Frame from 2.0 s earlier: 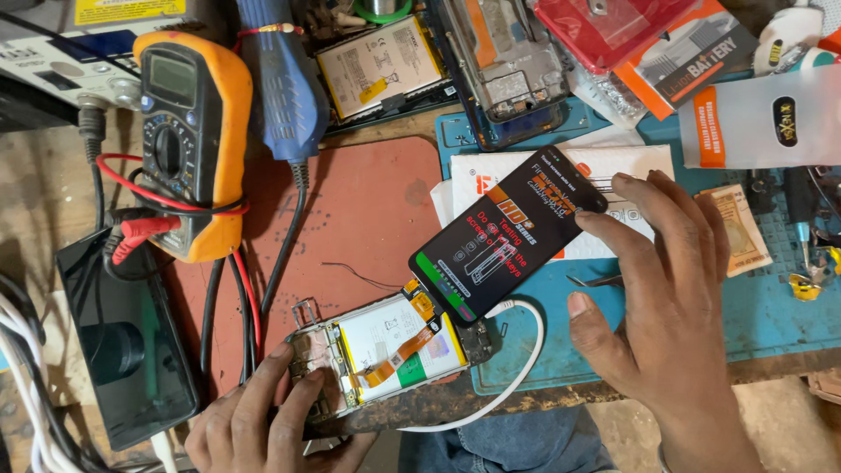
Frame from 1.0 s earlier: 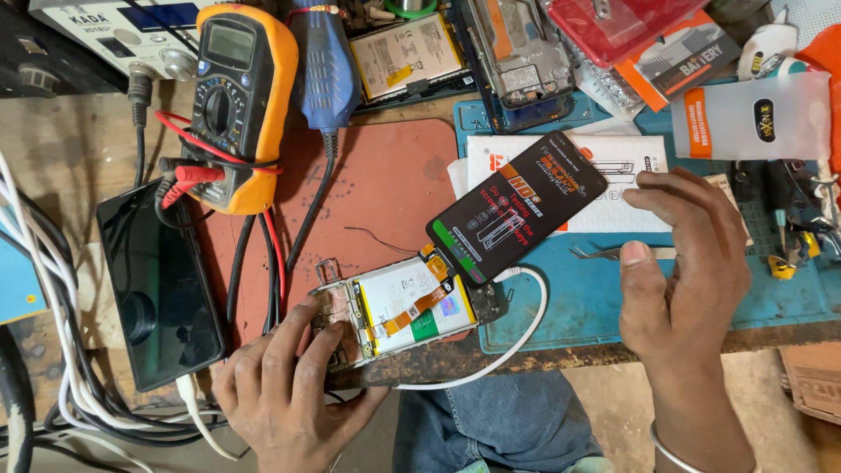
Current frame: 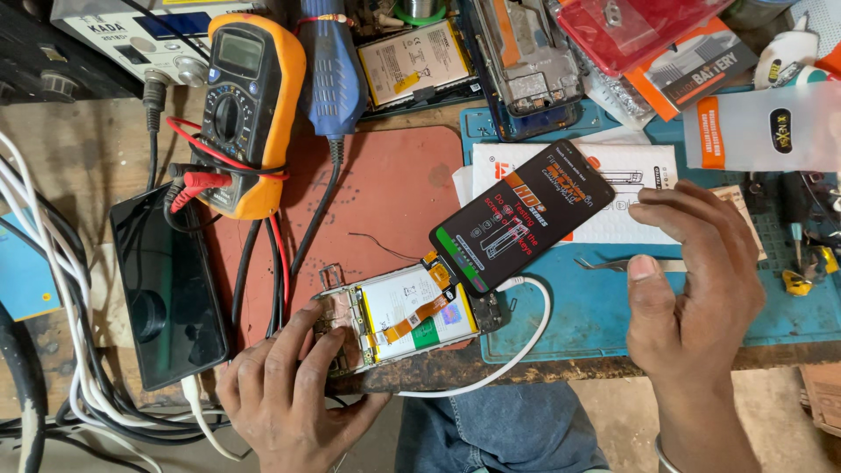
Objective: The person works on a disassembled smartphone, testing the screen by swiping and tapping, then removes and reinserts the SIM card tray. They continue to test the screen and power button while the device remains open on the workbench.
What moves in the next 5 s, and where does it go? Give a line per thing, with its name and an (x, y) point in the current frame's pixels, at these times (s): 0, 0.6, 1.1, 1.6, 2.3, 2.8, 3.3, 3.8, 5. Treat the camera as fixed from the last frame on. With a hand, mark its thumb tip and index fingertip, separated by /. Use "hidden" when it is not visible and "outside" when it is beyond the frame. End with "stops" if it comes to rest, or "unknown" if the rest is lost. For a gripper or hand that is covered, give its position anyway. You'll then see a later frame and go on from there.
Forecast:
black cased smartphone with green screen stripe: (171, 285) (171, 285) (171, 285) (171, 285) (171, 285) (172, 272) (180, 253) (174, 269) (149, 443)
short white charging cable: (202, 420) (202, 420) (202, 420) (202, 420) (202, 420) (202, 420) (202, 420) (202, 420) outside
left hand: (387, 379)/(332, 336) (390, 376)/(337, 333) (390, 377)/(337, 334) (390, 378)/(337, 333) (387, 390)/(336, 328) (219, 292)/(102, 267) (217, 243)/(129, 205) (238, 269)/(96, 242) (188, 469)/(143, 390)
right hand: (635, 251)/(641, 216) (632, 245)/(637, 215) (630, 247)/(636, 210) (630, 247)/(637, 216) (629, 244)/(637, 209) (626, 241)/(634, 214) (626, 245)/(634, 215) (627, 243)/(634, 213) outside/(395, 472)

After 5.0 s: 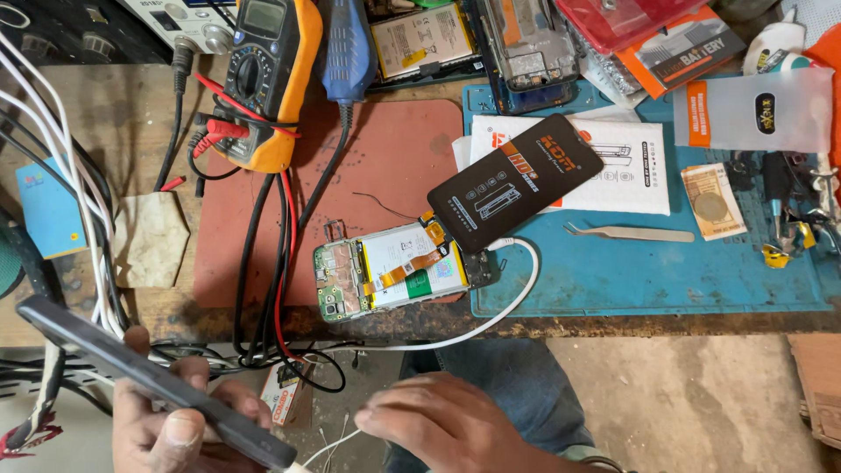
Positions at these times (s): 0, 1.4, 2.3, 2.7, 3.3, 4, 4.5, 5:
black cased smartphone with green screen stripe: (158, 381) (169, 423) (436, 445) (465, 417) (468, 423) (397, 397) (320, 409) (358, 421)
left hand: (191, 414)/(153, 344) (152, 416)/(164, 346) (430, 451)/(429, 367) outside/(461, 349) (474, 452)/(462, 357) (387, 405)/(365, 344) (305, 377)/(310, 344) outside/(340, 361)
right hand: (399, 465)/(385, 424) outside/(342, 464) outside/(484, 432) (604, 435)/(532, 397) (578, 399)/(526, 379) (450, 470)/(447, 451) (561, 393)/(562, 375) outside

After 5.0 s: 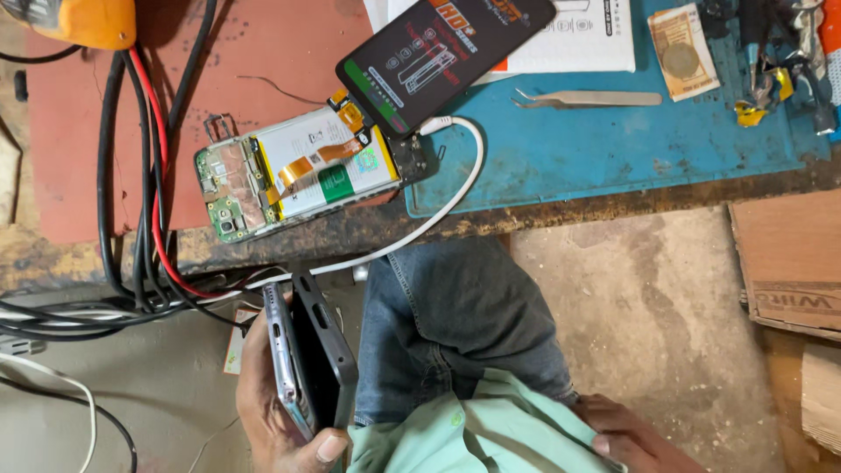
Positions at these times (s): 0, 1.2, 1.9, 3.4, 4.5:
black cased smartphone with green screen stripe: (307, 357) (380, 356) (388, 354) (394, 343) (386, 347)
small SIM tray with silver edge: hidden hidden hidden (459, 328) (554, 153)
left hand: (339, 427)/(285, 300) (411, 376)/(338, 314) (414, 385)/(368, 311) (411, 374)/(374, 298) (406, 375)/(356, 304)
right hand: (591, 428)/(570, 401) (465, 352)/(470, 261) (464, 348)/(452, 271) (475, 341)/(452, 310) (577, 154)/(576, 133)

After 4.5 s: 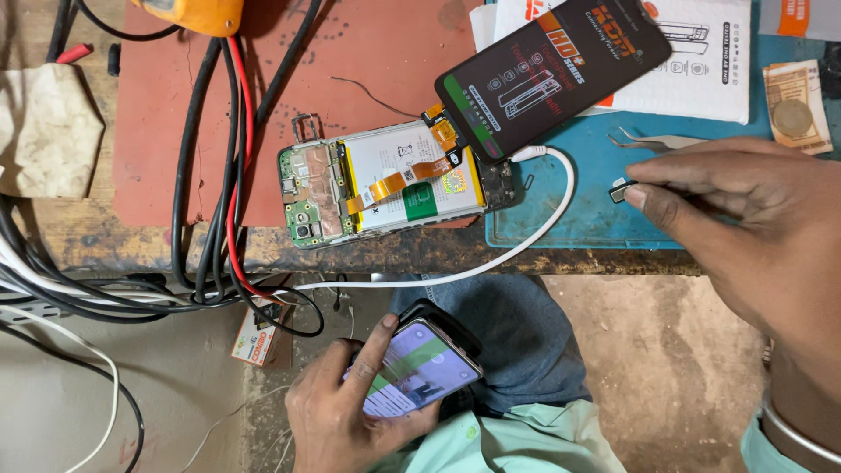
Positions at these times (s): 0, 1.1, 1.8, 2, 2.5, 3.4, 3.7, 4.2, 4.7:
black cased smartphone with green screen stripe: (414, 364) (430, 378) (433, 374) (427, 372) (425, 376) (69, 122) (123, 154) (158, 110) (147, 131)
small SIM tray with silver edge: (622, 192) (501, 378) (501, 368) (495, 359) (493, 373) hidden hidden hidden hidden
left hand: (429, 395)/(390, 315) (450, 412)/(402, 330) (449, 404)/(408, 324) (441, 400)/(403, 324) (442, 406)/(401, 327) (152, 161)/outside (189, 218)/(51, 90) (215, 174)/(115, 62) (219, 200)/(58, 93)
right hand: (647, 196)/(649, 174) (519, 390)/(513, 360) (518, 385)/(521, 355) (511, 380)/(511, 354) (514, 395)/(510, 369) (631, 261)/(642, 225) (642, 170)/(661, 129) (380, 103)/(366, 97) (360, 134)/(311, 133)

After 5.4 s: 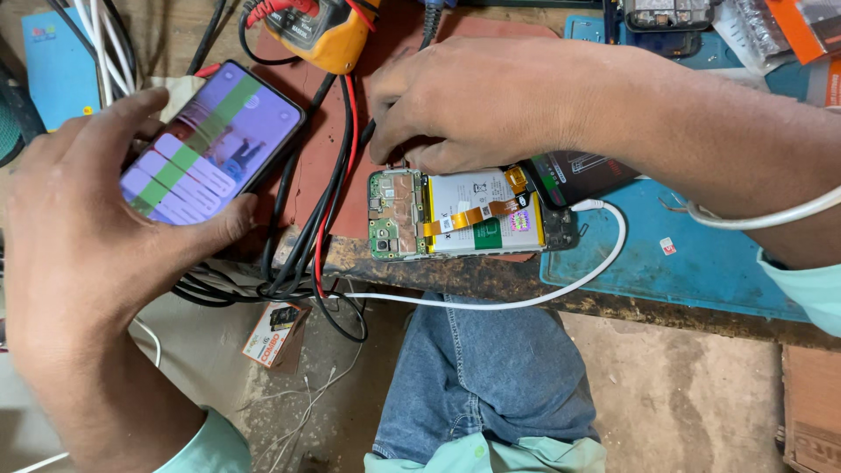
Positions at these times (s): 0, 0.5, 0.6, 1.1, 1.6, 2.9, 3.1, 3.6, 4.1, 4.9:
black cased smartphone with green screen stripe: (210, 147) (180, 134) stops
red and white SIM card: (666, 246) (666, 246) (666, 246) (666, 246) (666, 246) (666, 246) (666, 246) (666, 246) (665, 250) (599, 282)
long black SIM tray: (397, 162) (398, 161) (398, 160) (398, 159) (401, 155) (406, 130) (400, 130) (384, 121) (467, 256) (508, 282)
plain white SIM card: hidden hidden hidden hidden (400, 166) (397, 139) (393, 137) (362, 137) (446, 263) (482, 292)
left hand: (232, 217)/(152, 104) (378, 226)/(325, 176) (431, 259)/(398, 198) (439, 270)/(408, 209) (438, 270)/(409, 208) (393, 155)/(367, 109) (396, 147)/(378, 113) (360, 148)/(355, 129) (439, 285)/(431, 246) (477, 313)/(476, 280)
right hand: (418, 173)/(382, 162) (420, 177)/(372, 166) (422, 175)/(374, 164) (425, 144)/(384, 144) (433, 141)/(391, 137) (433, 128)/(404, 112) (431, 126)/(402, 111) (571, 59)/(569, 35) (684, 278)/(677, 253) (679, 253)/(692, 238)

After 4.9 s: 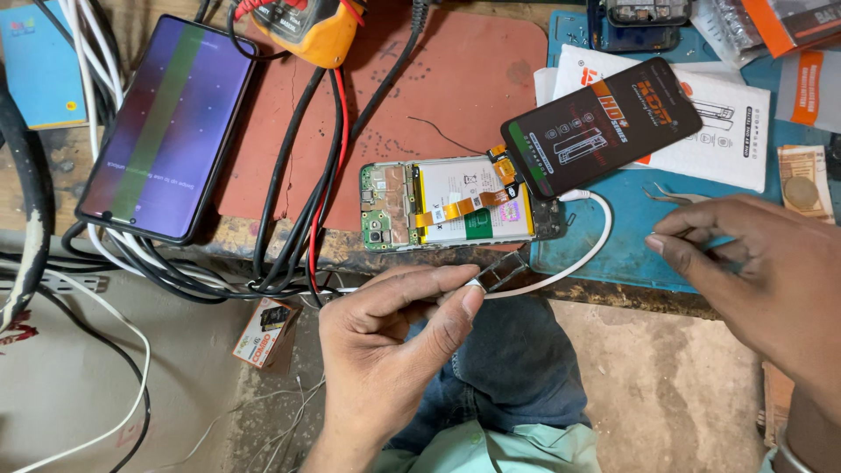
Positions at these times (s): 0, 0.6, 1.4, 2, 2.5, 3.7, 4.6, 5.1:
red and white SIM card: (587, 271) (525, 302) (514, 302) (515, 307) (513, 308) (515, 303) (544, 278) (545, 293)
long black SIM tray: (499, 272) (515, 279) (518, 285) (530, 299) (529, 301) (528, 300) (557, 273) (557, 283)
plain white SIM card: (473, 284) (489, 293) (491, 299) (501, 312) (498, 313) (500, 310) (454, 191) (424, 117)
left hand: (469, 304)/(467, 272) (486, 316)/(481, 280) (489, 323)/(483, 285) (497, 333)/(499, 297) (493, 335)/(493, 300) (494, 334)/(495, 312) (420, 122)/(439, 91) (508, 319)/(518, 313)
right hand: (662, 243)/(674, 228) (548, 311)/(594, 239) (536, 308)/(571, 210) (535, 319)/(535, 275) (533, 322)/(531, 276) (537, 321)/(546, 272) (567, 288)/(583, 244) (565, 303)/(580, 254)

